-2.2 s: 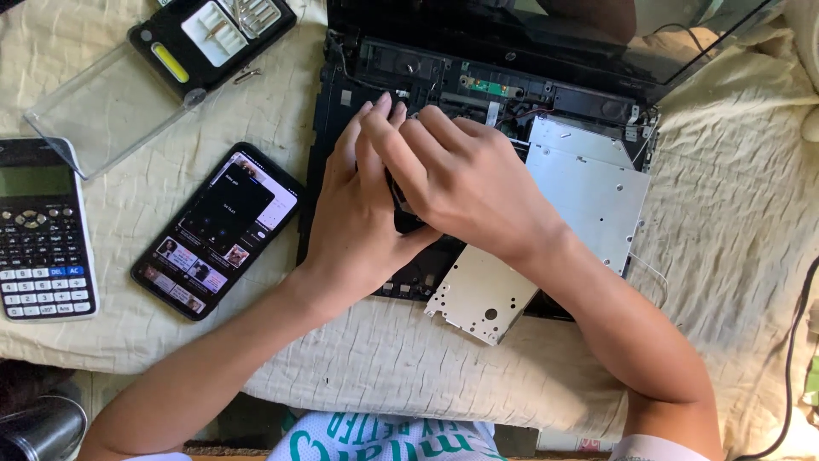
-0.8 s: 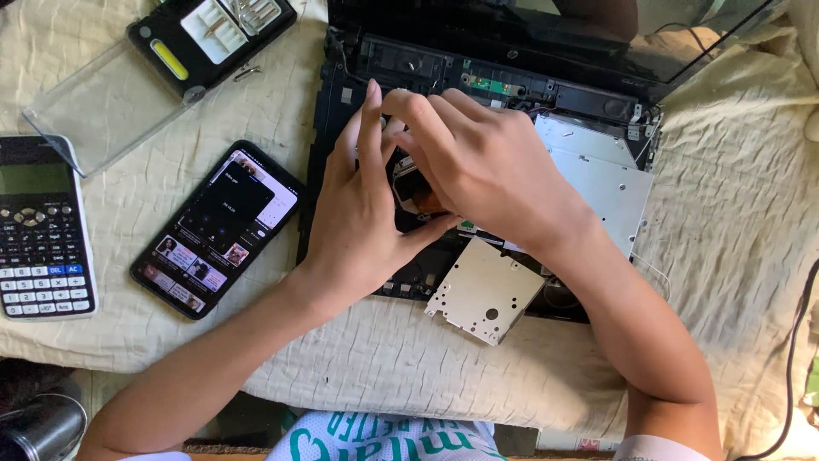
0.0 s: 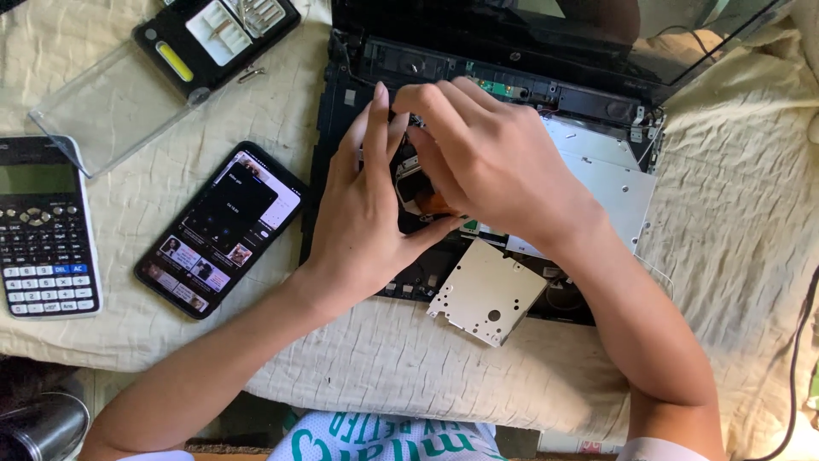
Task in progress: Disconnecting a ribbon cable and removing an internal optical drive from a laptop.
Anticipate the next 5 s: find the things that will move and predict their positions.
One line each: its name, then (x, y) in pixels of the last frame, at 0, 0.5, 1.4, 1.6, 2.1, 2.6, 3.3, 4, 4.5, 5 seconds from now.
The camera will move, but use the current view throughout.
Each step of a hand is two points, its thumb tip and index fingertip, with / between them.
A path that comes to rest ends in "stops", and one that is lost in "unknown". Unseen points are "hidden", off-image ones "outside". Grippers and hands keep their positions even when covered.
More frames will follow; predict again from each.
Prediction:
right hand: (416, 124)/(407, 111) (449, 112)/(429, 84) (433, 122)/(416, 105) (445, 116)/(429, 94) (436, 114)/(432, 104) (434, 127)/(429, 116) (438, 127)/(436, 105) (437, 116)/(447, 115) (440, 121)/(439, 107) (455, 102)/(443, 96)

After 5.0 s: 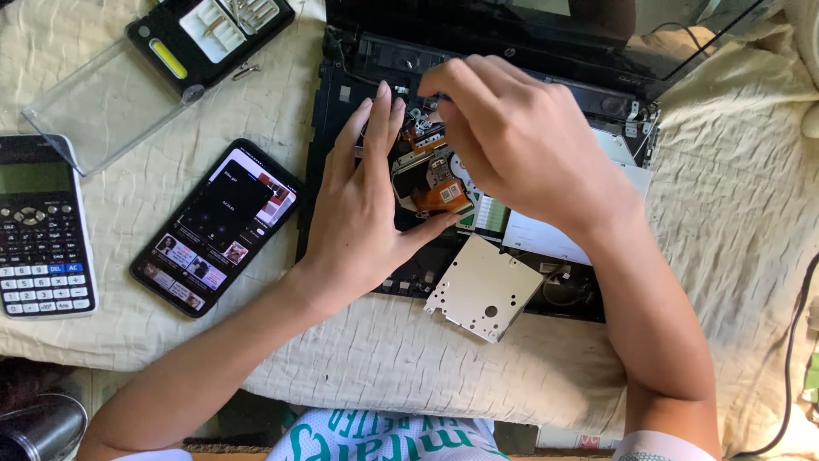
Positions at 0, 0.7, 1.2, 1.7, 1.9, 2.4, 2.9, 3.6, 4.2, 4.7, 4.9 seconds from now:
small white screwdriver: hidden hidden hidden hidden hidden (463, 90) (480, 93) (651, 164) (621, 144) (607, 128) (605, 129)
perforated silver metal cover plate: (484, 288) (484, 288) (484, 288) (484, 288) (484, 288) (484, 288) (484, 288) (484, 288) (490, 296) (491, 311) (493, 313)
left hand: (465, 217)/(379, 95) (465, 216)/(382, 95) (466, 217)/(382, 94) (466, 217)/(383, 96) (465, 216)/(382, 95) (465, 218)/(382, 96) (467, 213)/(385, 99) (375, 202)/(403, 159) (455, 348)/(497, 283) (481, 305)/(493, 307) (475, 326)/(487, 317)
right hand: (448, 100)/(437, 94) (439, 112)/(433, 101) (439, 106)/(435, 97) (436, 104)/(436, 105) (433, 108)/(437, 103) (449, 84)/(454, 75) (458, 90)/(468, 90) (646, 134)/(645, 120) (607, 109)/(598, 82) (587, 114)/(573, 95) (584, 113)/(572, 97)

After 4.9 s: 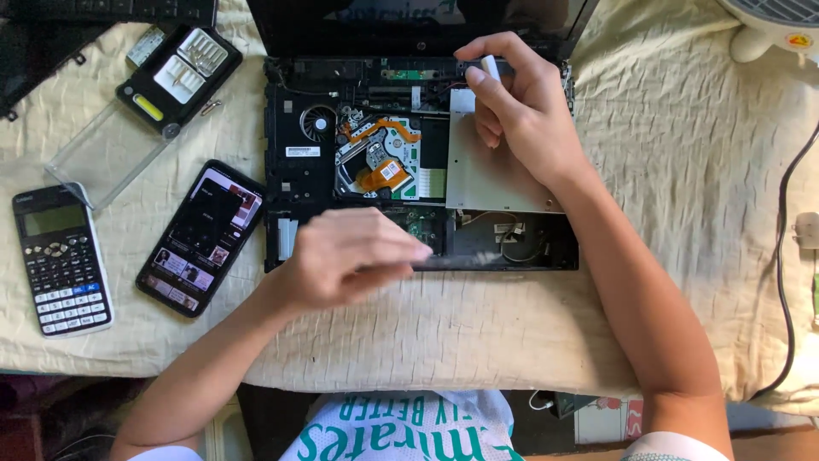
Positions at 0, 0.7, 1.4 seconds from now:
small white screwdriver: (494, 81) (467, 112) hidden
perforated silver metal cover plate: (433, 260) (291, 99) (364, 171)
left hand: (410, 268)/(422, 261) (251, 110)/(264, 131) (343, 141)/(307, 187)
right hand: (470, 71)/(461, 61) (453, 117)/(441, 116) (405, 223)/(376, 141)

